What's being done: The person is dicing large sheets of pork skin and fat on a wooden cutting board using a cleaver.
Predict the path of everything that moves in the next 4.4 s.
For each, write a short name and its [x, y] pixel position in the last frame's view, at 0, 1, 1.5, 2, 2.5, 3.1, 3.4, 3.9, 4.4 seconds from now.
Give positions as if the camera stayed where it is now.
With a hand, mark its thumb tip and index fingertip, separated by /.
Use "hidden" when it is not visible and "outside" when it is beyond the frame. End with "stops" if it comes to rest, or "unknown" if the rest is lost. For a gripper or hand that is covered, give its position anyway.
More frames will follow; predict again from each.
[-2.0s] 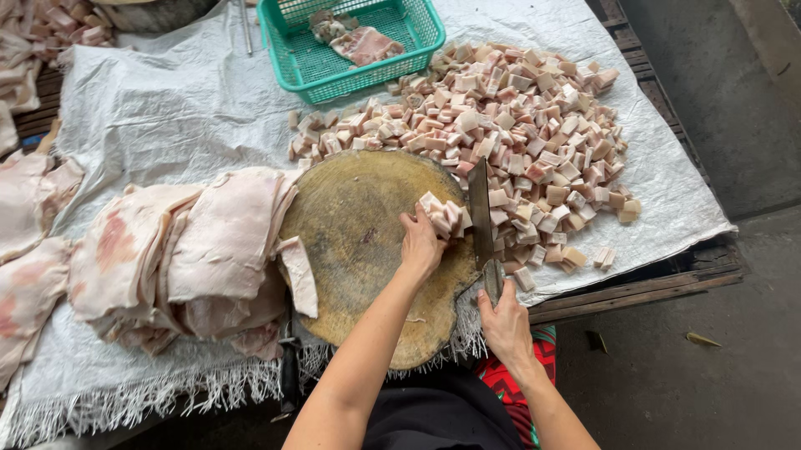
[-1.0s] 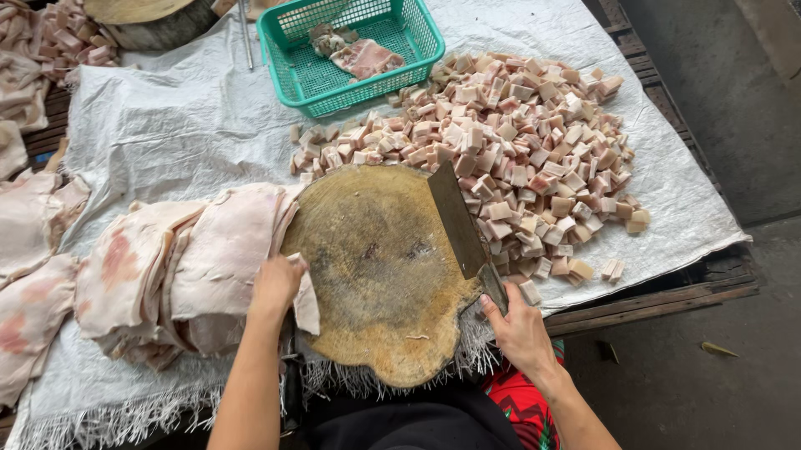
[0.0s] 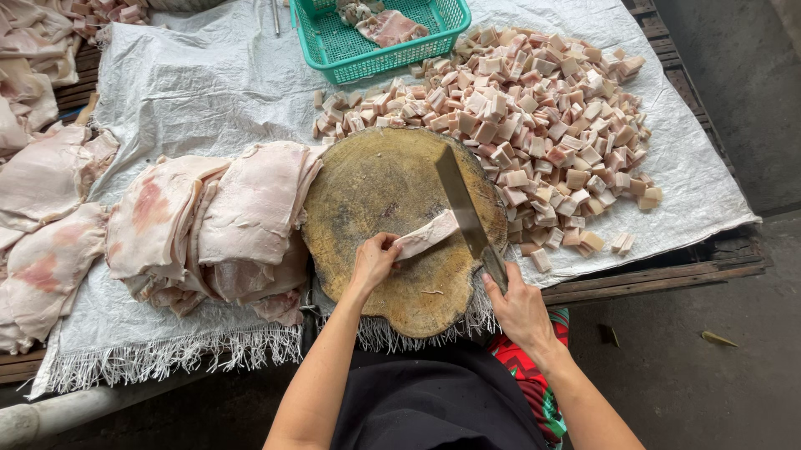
steel cleaver: [467, 215] [461, 176] [453, 223] [432, 226] [442, 188] [447, 216] [500, 212] [514, 198] [533, 176]
narrow strip of pork skin: [424, 235] [430, 234] [419, 240] [437, 231] [433, 235] [461, 217] [452, 222] [496, 170] hidden
left hand: [400, 244]/[398, 239] [405, 243]/[405, 240] [401, 243]/[399, 240] [413, 240]/[412, 239] [411, 238]/[412, 228] [426, 251]/[418, 243] [451, 248]/[430, 206] [498, 192]/[490, 165] [458, 130]/[453, 109]
right hand: [486, 277]/[497, 269] [481, 262]/[494, 246] [476, 277]/[486, 274] [455, 280]/[470, 268] [465, 269]/[477, 254] [468, 274]/[472, 275] [504, 272]/[511, 272] [511, 257]/[515, 262] [527, 236]/[529, 241]

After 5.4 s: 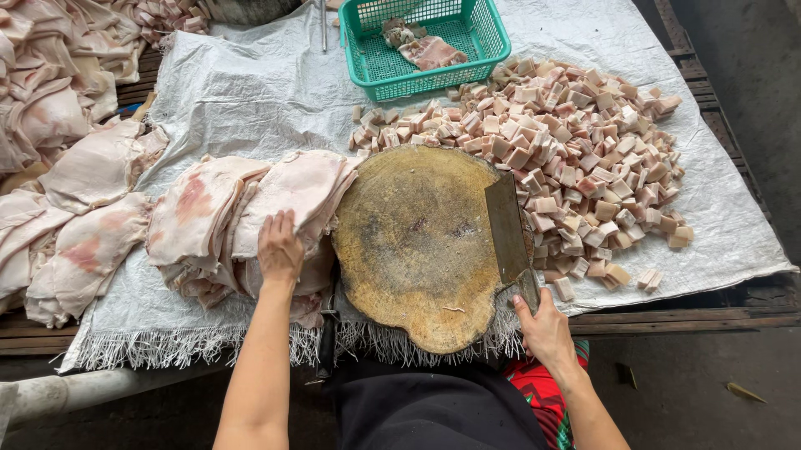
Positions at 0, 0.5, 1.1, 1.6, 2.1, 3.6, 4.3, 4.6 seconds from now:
steel cleaver: [509, 241] [509, 239] [510, 239] [505, 238] [507, 241] [393, 246] [560, 283] [538, 274]
large sheet of pork skin: [290, 200] [276, 191] [412, 229] [413, 250] [414, 253] [418, 244] [406, 251] [408, 249]
left hand: [297, 227]/[287, 209] [252, 182]/[257, 176] [368, 198]/[377, 211] [377, 257]/[363, 227] [371, 247]/[369, 241] [340, 231]/[371, 228] [361, 239]/[363, 244] [364, 239]/[366, 243]
right hand: [515, 297]/[530, 301] [516, 296]/[529, 302] [516, 295]/[528, 297] [511, 297]/[532, 293] [513, 300]/[527, 304] [417, 305]/[423, 305] [536, 336]/[544, 345] [504, 325]/[514, 325]

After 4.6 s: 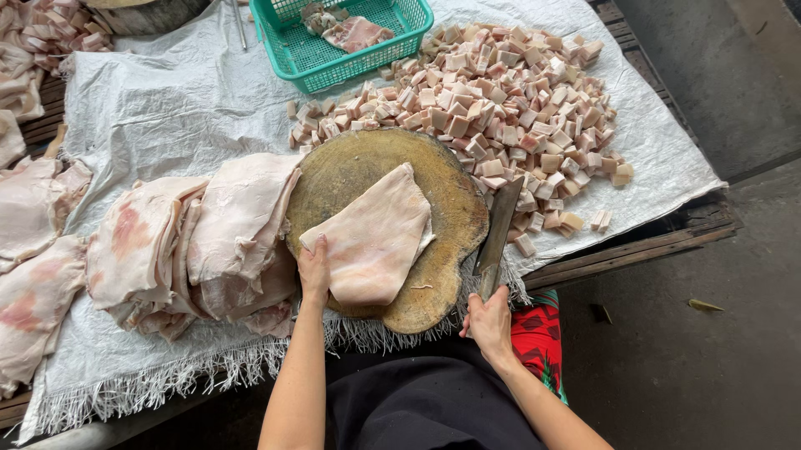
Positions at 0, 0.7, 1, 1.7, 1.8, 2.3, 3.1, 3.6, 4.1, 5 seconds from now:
steel cleaver: [497, 238] [500, 244] [527, 208] [497, 221] [497, 221] [498, 222] [498, 218] [443, 227] [421, 217] [406, 184]
large sheet of pork skin: [370, 238] [371, 236] [370, 237] [361, 218] [342, 240] [338, 231] [385, 245] [383, 253] [374, 241] [365, 236]
left hand: [323, 235]/[326, 239] [323, 236]/[331, 238] [327, 236]/[330, 234] [314, 216]/[316, 200] [302, 233]/[304, 225] [304, 234]/[306, 231] [362, 298]/[388, 279] [384, 228]/[369, 222] [398, 215]/[388, 191] [389, 207]/[398, 195]
right hand: [473, 293]/[483, 291] [486, 302]/[496, 303] [505, 278]/[515, 277] [497, 284]/[511, 283] [496, 283]/[511, 281] [498, 284]/[511, 278] [499, 281]/[514, 274] [469, 279]/[485, 274] [442, 265]/[457, 261] [426, 231]/[442, 226]

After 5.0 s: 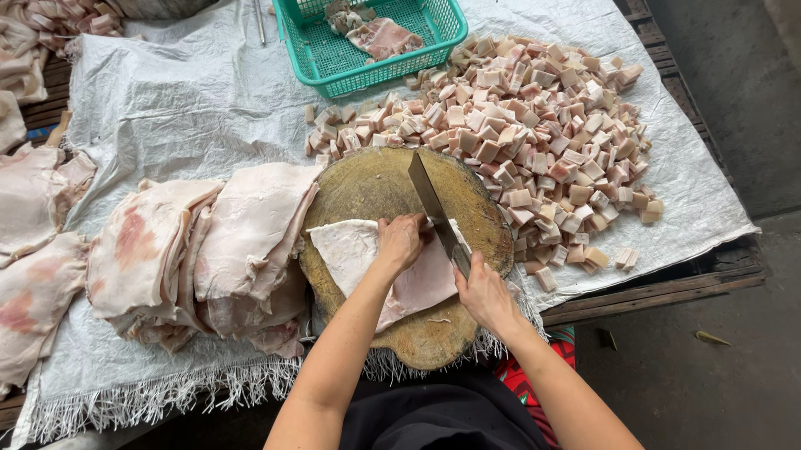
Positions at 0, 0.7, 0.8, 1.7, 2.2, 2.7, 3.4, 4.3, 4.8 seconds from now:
steel cleaver: [438, 215] [443, 180] [463, 206] [454, 268] [453, 237] [506, 245] [501, 244] [484, 246] [494, 244]
large sheet of pork skin: [390, 269] [392, 270] [394, 273] [389, 275] [378, 282] [394, 283] [394, 283] [390, 274] [394, 280]
small pork skin offcut: hidden hidden hidden [462, 252] [476, 252] [451, 245] [363, 287] [264, 361] [264, 361]
left hand: [415, 234]/[424, 221] [412, 250]/[418, 244] [412, 252]/[418, 245] [399, 264]/[412, 251] [404, 295]/[419, 277] [442, 244]/[418, 220] [334, 290]/[347, 269] [419, 250]/[407, 219] [439, 265]/[445, 267]
right hand: [457, 268]/[474, 262] [469, 233]/[480, 229] [487, 269]/[497, 260] [478, 327]/[494, 315] [478, 294]/[486, 290] [514, 306]/[529, 298] [514, 307]/[523, 300] [502, 309]/[517, 294] [508, 306]/[521, 293]

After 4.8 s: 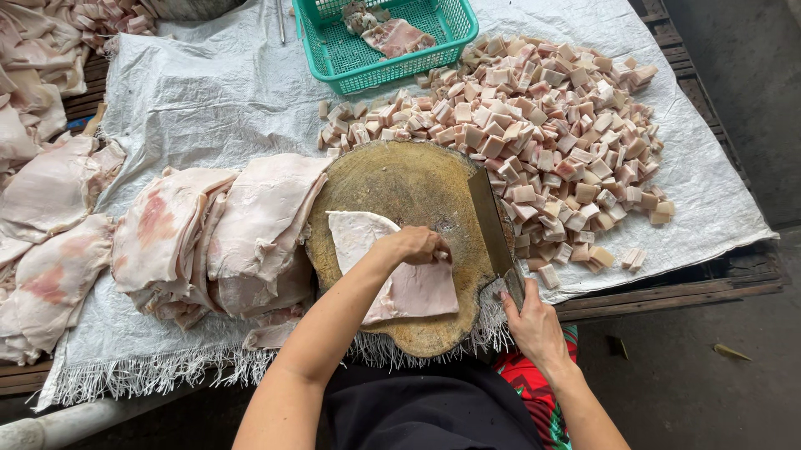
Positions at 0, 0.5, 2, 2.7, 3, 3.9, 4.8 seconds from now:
steel cleaver: [494, 235] [496, 235] [458, 161] [409, 166] [450, 176] [465, 235] [403, 194]
large sheet of pork skin: [398, 269] [399, 251] [407, 251] [400, 251] [405, 254] [392, 252] [394, 251]
left hand: [442, 256]/[448, 258] [423, 206]/[424, 187] [374, 220]/[366, 200] [417, 218]/[411, 203] [398, 228]/[411, 220] [395, 218]/[391, 192] [386, 219]/[375, 203]
right hand: [505, 295]/[519, 283] [505, 294]/[520, 286] [462, 266]/[479, 250] [433, 215]/[445, 203] [467, 234]/[477, 233] [482, 293]/[496, 280] [434, 266]/[441, 256]

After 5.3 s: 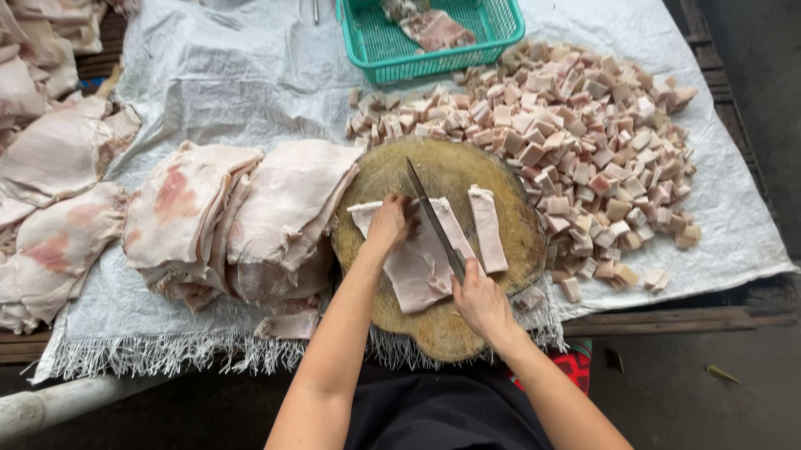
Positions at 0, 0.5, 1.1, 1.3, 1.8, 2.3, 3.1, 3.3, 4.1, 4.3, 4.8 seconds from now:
steel cleaver: [436, 221] [427, 171] [463, 254] [487, 222] [477, 251] [481, 253] [479, 250] [469, 220] [419, 194] [422, 198] [460, 255]
large sheet of pork skin: [413, 251] [417, 257] [415, 269] [415, 269] [410, 261] [406, 254] [417, 249] [419, 250] [409, 243] [408, 247] [393, 262]
narrow strip of pork skin: hidden hidden [455, 240] [455, 240] [479, 233] stops
left hand: [410, 216]/[409, 200] [397, 235]/[407, 218] [394, 261]/[406, 245] [394, 260]/[406, 245] [392, 238]/[404, 222] [387, 216]/[372, 206] [380, 257]/[369, 251] [381, 260]/[371, 258] [379, 269]/[378, 260] [374, 267]/[371, 258] [370, 269]/[365, 265]
right hand: [454, 277]/[470, 267] [449, 221]/[458, 218] [493, 323]/[504, 302] [497, 328]/[514, 304] [499, 314]/[510, 301] [502, 312]/[519, 298] [496, 309]/[509, 296] [495, 301]/[505, 286] [438, 247]/[455, 242] [441, 249]/[457, 239] [486, 324]/[499, 314]

